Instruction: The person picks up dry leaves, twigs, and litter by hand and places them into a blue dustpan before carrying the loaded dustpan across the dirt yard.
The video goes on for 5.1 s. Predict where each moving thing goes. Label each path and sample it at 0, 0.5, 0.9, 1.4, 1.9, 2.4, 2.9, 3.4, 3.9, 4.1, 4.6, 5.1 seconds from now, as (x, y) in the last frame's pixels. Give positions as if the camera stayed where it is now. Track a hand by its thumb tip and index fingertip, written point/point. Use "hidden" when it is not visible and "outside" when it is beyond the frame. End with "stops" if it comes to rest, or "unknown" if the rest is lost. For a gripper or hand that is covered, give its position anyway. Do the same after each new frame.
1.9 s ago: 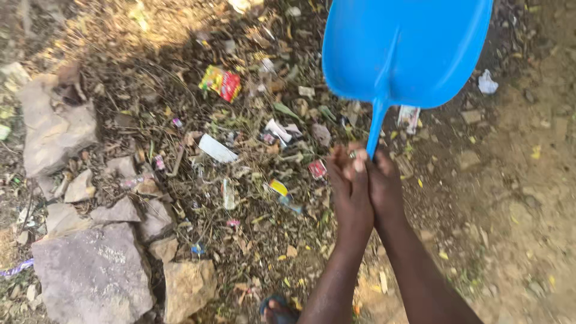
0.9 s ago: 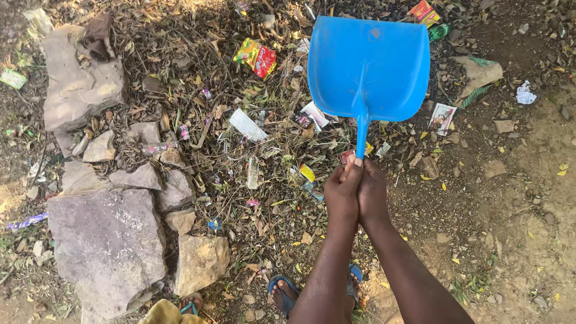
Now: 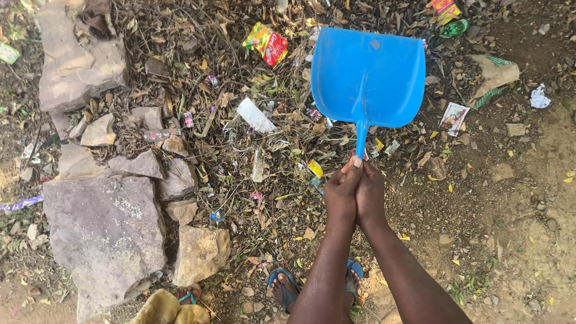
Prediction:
blue dustpan: (367, 83) (367, 95) (374, 86) (361, 87) (364, 89) (427, 75) (333, 139) (439, 102) (353, 137) (412, 122) (410, 183) (374, 176)
bunch of dry leaves, twigs and paper litter: (309, 126) (309, 126) (309, 126) (309, 126) (309, 126) (309, 126) (309, 126) (309, 126) (309, 126) (309, 126) (309, 126) (347, 120)
left hand: (356, 164)/(355, 162) (354, 171)/(356, 176) (361, 168)/(360, 173) (356, 160)/(354, 159) (339, 165)/(327, 164) (297, 175)/(263, 173) (288, 163)/(267, 170) (288, 167)/(260, 176) (287, 161)/(269, 168) (290, 161)/(269, 167) (300, 152)/(273, 154) (342, 144)/(313, 124)
right hand: (355, 163)/(345, 170) (354, 169)/(344, 176) (359, 163)/(350, 152) (359, 155)/(350, 147) (369, 146)/(366, 143) (422, 123)/(434, 106) (356, 185)/(344, 162) (447, 150)/(453, 136) (378, 183)/(368, 162) (427, 169)/(431, 157) (436, 210)/(441, 215) (392, 197)/(397, 207)

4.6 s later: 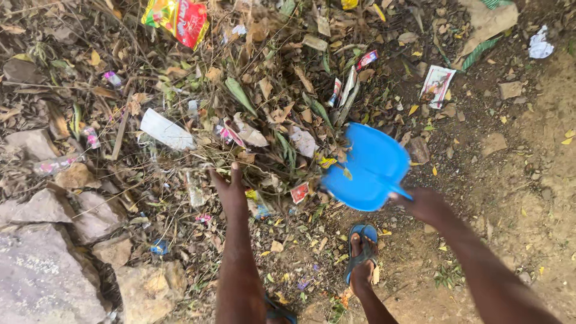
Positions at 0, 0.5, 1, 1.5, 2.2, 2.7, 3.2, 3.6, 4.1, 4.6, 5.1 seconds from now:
blue dustpan: (367, 169) (328, 169) (344, 175) (328, 189) (325, 185) (315, 196) (326, 186) (332, 181) (342, 178) (350, 182) (388, 208)
bunch of dry leaves, twigs and paper litter: (268, 144) (272, 126) (296, 141) (281, 157) (297, 154) (285, 146) (288, 150) (289, 152) (291, 155) (297, 154) (298, 153)
yellow wrapper: hidden hidden hidden (330, 144) (330, 144) (330, 144) (328, 129) (327, 105) (338, 78) (326, 70) (326, 70)
left hand: (235, 165)/(208, 168) (281, 149)/(244, 129) (338, 179)/(322, 152) (258, 156)/(210, 128) (321, 180)/(299, 161) (308, 154)/(295, 119) (330, 184)/(305, 163) (338, 186)/(309, 163) (326, 204)/(318, 163) (340, 215)/(325, 177) (389, 273)/(360, 216)
right hand: (395, 197)/(402, 198) (348, 192)/(357, 198) (346, 206)/(353, 205) (345, 221)/(347, 215) (319, 224)/(323, 218) (319, 224)/(320, 232) (324, 222)/(324, 232) (332, 227)/(326, 220) (337, 234)/(329, 233) (338, 249)/(325, 246) (349, 294)/(329, 282)

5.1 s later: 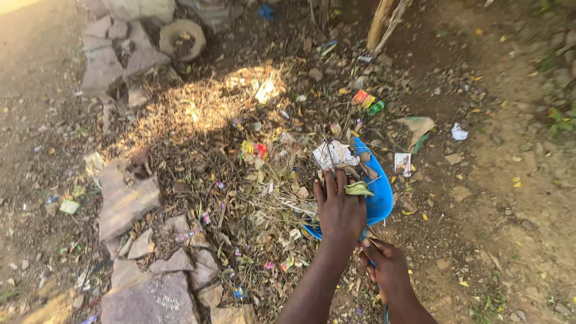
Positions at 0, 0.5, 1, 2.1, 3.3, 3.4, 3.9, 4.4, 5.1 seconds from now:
blue dustpan: (370, 194) (363, 185) (367, 186) (325, 224) outside outside outside (140, 272) (120, 194)
bunch of dry leaves, twigs and paper litter: (328, 176) (317, 165) (320, 169) (273, 193) (174, 289) (155, 295) (78, 292) (77, 238) (62, 161)
left hand: (362, 194)/(348, 178) (356, 187)/(342, 172) (359, 189)/(345, 176) (310, 225)/(299, 210) outside/(207, 305) outside/(187, 314) outside/(109, 317) (88, 287)/(89, 257) (72, 201)/(69, 176)
right hand: (365, 241)/(357, 246) (361, 238)/(351, 243) (364, 238)/(353, 241) (312, 279)/(302, 278) outside outside outside outside (97, 252)/(101, 249)

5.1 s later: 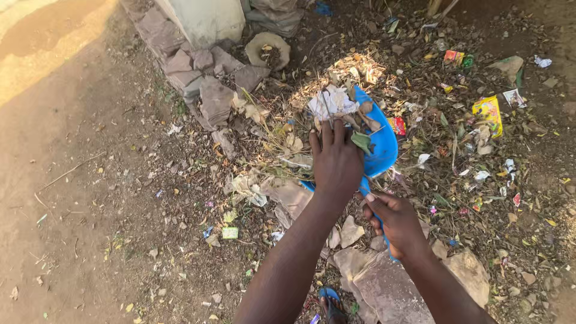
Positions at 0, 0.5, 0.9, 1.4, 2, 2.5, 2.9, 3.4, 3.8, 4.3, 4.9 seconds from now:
blue dustpan: (374, 144) (334, 106) (306, 95) (261, 72) (194, 52) (171, 38) (135, 18) (142, 27) (181, 64) (207, 92) (204, 85)
bunch of dry leaves, twigs and paper litter: (326, 126) (253, 64) (219, 53) (177, 42) (98, 21) (76, 4) outside (76, 1) (120, 26) (161, 65) (149, 62)
left hand: (359, 150)/(346, 131) (315, 106)/(306, 95) (287, 94)/(278, 80) (240, 73)/(234, 72) (171, 52)/(165, 40) (149, 36)/(145, 28) (117, 16)/(111, 9) (130, 29)/(128, 26) (171, 61)/(173, 57) (177, 98)/(179, 96) (164, 149)/(166, 149)
right hand: (371, 200)/(363, 202) (327, 158)/(321, 165) (299, 143)/(296, 149) (266, 117)/(262, 119) (195, 95)/(196, 96) (170, 75)/(172, 79) (141, 48)/(144, 54) (146, 51)/(148, 57) (176, 79)/(177, 84) (204, 107)/(206, 106) (203, 101)/(206, 96)

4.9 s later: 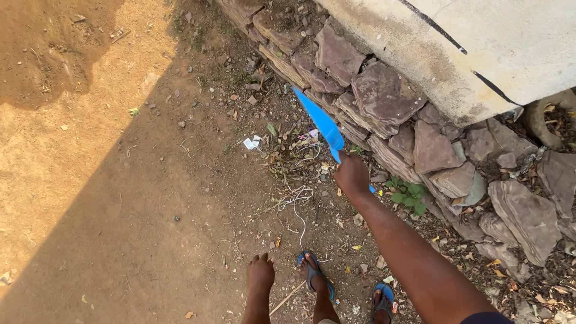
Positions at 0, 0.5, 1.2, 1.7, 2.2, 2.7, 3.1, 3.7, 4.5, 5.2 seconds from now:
blue dustpan: (321, 124) (404, 187) (453, 261) outside outside outside outside (518, 224) (410, 162) (446, 175)
left hand: (271, 260)/(266, 253) (245, 262)/(230, 248) (219, 305)/(206, 277) outside/(277, 321) outside outside outside (502, 276)/(493, 280) (420, 205)/(414, 212) (443, 212)/(437, 223)
right hand: (341, 168)/(341, 152) (405, 220)/(400, 221) (445, 323)/(439, 310) outside outside outside outside (502, 278)/(488, 280) (459, 168)/(456, 169) (491, 193)/(492, 178)

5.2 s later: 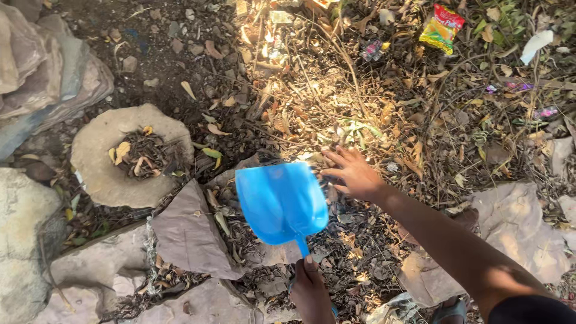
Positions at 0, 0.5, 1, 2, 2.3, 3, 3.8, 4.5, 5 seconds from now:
blue dustpan: (283, 204) (275, 204) (273, 203) (303, 200) (312, 200) (259, 202) (273, 196) (273, 195) (278, 193)
dry leafy branch: (445, 103) (439, 109) (446, 110) (403, 104) (406, 100) (370, 53) (391, 97) (443, 62) (401, 84)
brown rag: (455, 222) (455, 222) (455, 222) (455, 222) (455, 222) (405, 220) (376, 218) (411, 208) (393, 219)
left hand: (306, 259)/(315, 267) (304, 258)/(312, 265) (305, 258)/(312, 264) (322, 258)/(325, 267) (328, 262)/(330, 267) (301, 268)/(312, 266) (301, 257)/(308, 264) (302, 256)/(309, 262) (306, 252)/(310, 262)
right hand: (333, 187)/(320, 172) (401, 169)/(412, 154) (421, 168)/(425, 157) (370, 173)/(373, 168) (373, 177)/(379, 160) (429, 106)/(436, 93) (363, 164)/(366, 165) (394, 148)/(399, 145) (366, 155)/(371, 156)

